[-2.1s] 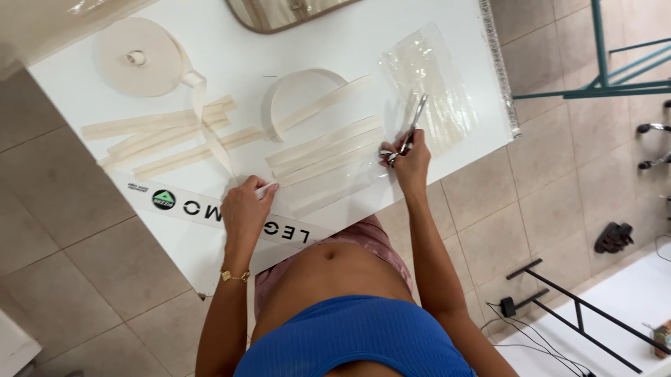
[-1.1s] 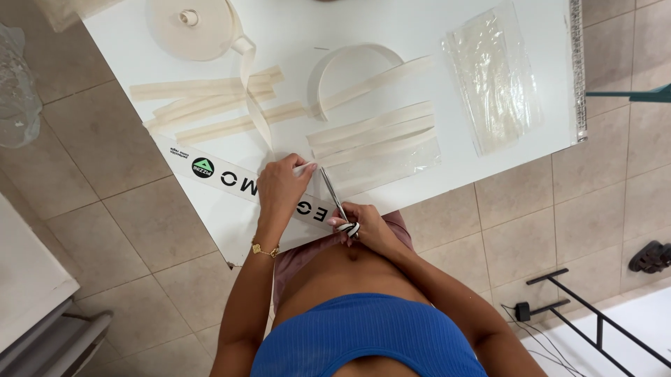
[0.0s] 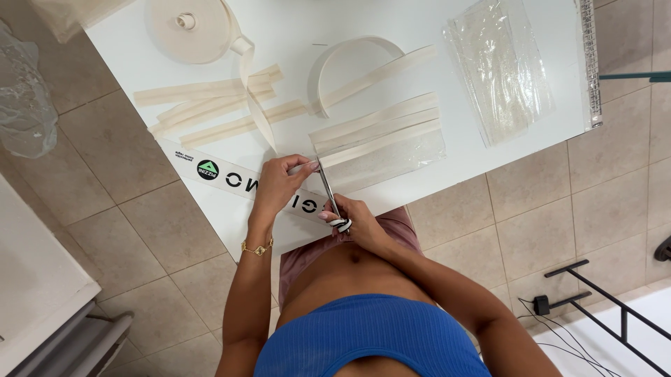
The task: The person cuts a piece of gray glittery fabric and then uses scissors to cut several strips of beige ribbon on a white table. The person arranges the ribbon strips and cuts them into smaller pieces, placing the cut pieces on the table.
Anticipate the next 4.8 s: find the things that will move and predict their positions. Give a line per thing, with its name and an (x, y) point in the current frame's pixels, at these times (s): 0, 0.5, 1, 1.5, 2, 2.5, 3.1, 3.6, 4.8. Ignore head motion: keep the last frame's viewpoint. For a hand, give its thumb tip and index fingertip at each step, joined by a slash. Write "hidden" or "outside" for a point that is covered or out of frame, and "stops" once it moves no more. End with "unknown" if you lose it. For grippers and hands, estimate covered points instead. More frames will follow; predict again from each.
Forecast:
metal scissors with ribbon-tied handle: (331, 197) (334, 198) (332, 201) (331, 197) (384, 190) (447, 118) (465, 102) (454, 93) (414, 92)
beige ribbon trailing from a roll: (253, 103) (256, 105) (255, 106) (257, 103) (243, 87) (232, 77) stops
beige ribbon strip: (380, 141) (380, 144) (380, 130) (374, 118) (376, 120) (377, 122) (379, 125) (381, 125) hidden
curled beige ribbon strip: (347, 43) (347, 43) (347, 43) (347, 43) (347, 43) (347, 43) (347, 43) (347, 43) (369, 146)
beige ribbon strip: (377, 74) (377, 74) (377, 74) (377, 74) (377, 74) (377, 74) (377, 74) (377, 74) (365, 84)
beige ribbon strip: (373, 118) (373, 118) (373, 118) (373, 118) (373, 118) (373, 118) (373, 118) (373, 118) (362, 100)
left hand: (316, 163)/(318, 170) (321, 167)/(321, 172) (320, 165)/(321, 172) (319, 173)/(319, 178) (300, 172)/(288, 164) (322, 160)/(324, 157) (326, 155)/(333, 149) (319, 160)/(332, 152) (345, 118)/(347, 114)
right hand: (319, 215)/(326, 218) (320, 216)/(331, 222) (318, 217)/(329, 222) (319, 216)/(329, 219) (371, 188)/(372, 187) (429, 130)/(433, 127) (443, 108)/(440, 102) (430, 106)/(444, 96) (383, 100)/(399, 100)

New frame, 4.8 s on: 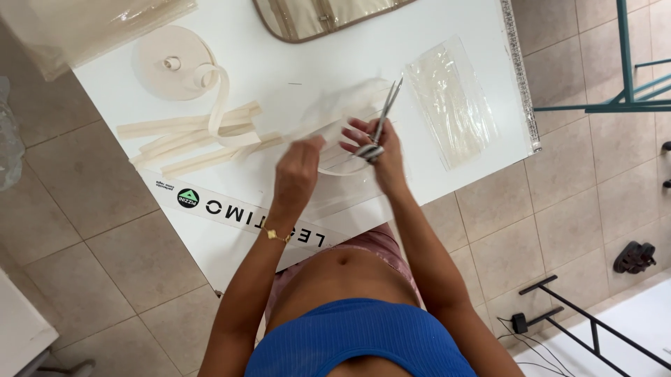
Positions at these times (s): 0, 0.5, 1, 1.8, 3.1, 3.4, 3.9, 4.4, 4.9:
metal scissors with ribbon-tied handle: (381, 124) (428, 117) (386, 157) (416, 180) (417, 209) (479, 241) (585, 265) (432, 234) (462, 129)
curled beige ribbon strip: (344, 172) (354, 174) (348, 173) (355, 158) stops
left hand: (321, 147)/(323, 143) (304, 162)/(303, 163) (321, 181)/(319, 179) (304, 207)/(317, 201) (235, 268)/(248, 254) (247, 215)/(262, 230) (218, 350)/(247, 343) (395, 325)/(403, 320) (446, 240)/(453, 233)
right hand: (354, 131)/(368, 130) (398, 117)/(416, 122) (382, 164)/(385, 155) (408, 182)/(415, 184) (418, 208)/(401, 214) (448, 255)/(458, 222) (599, 310)/(566, 249) (421, 241)/(410, 231) (442, 145)/(466, 101)

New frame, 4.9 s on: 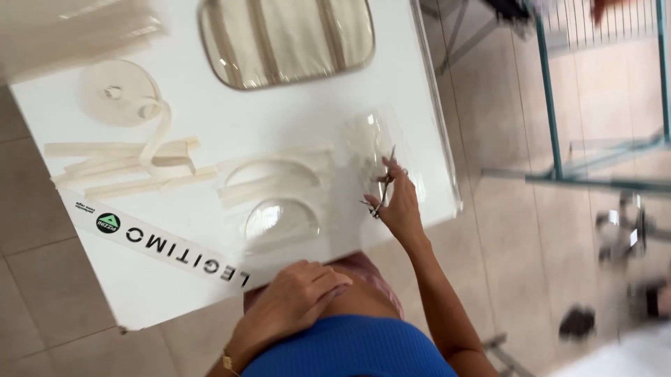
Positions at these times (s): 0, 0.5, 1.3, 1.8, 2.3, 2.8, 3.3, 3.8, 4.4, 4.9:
metal scissors with ribbon-tied handle: (386, 184) (398, 144) (313, 54) stops
curled beige ribbon strip: (280, 200) (280, 200) (275, 201) (279, 200) (276, 178) (271, 168) (279, 171) (294, 147) stops
beige ribbon strip: (270, 160) (270, 160) (270, 160) (270, 160) (270, 160) (264, 153) (274, 152) (285, 120) stops
beige ribbon strip: (270, 184) (270, 184) (270, 184) (270, 184) (270, 184) (270, 184) (280, 181) (280, 138) stops
left hand: (340, 289)/(349, 283) (340, 267)/(345, 261) (242, 228)/(243, 223) (248, 212)/(247, 211) (227, 204)/(238, 198) (237, 173)/(241, 171) (278, 196)/(263, 159) (214, 172)/(207, 141) (276, 211)/(270, 190) (308, 227)/(302, 216)
right hand: (364, 197)/(385, 161) (384, 166)/(389, 140) (312, 90)/(298, 76) (303, 212)/(304, 200) (323, 178)/(312, 176) (292, 152)/(290, 156) (277, 195)/(272, 160) (299, 166)/(291, 140) (338, 197)/(339, 181) (298, 239)/(294, 200)

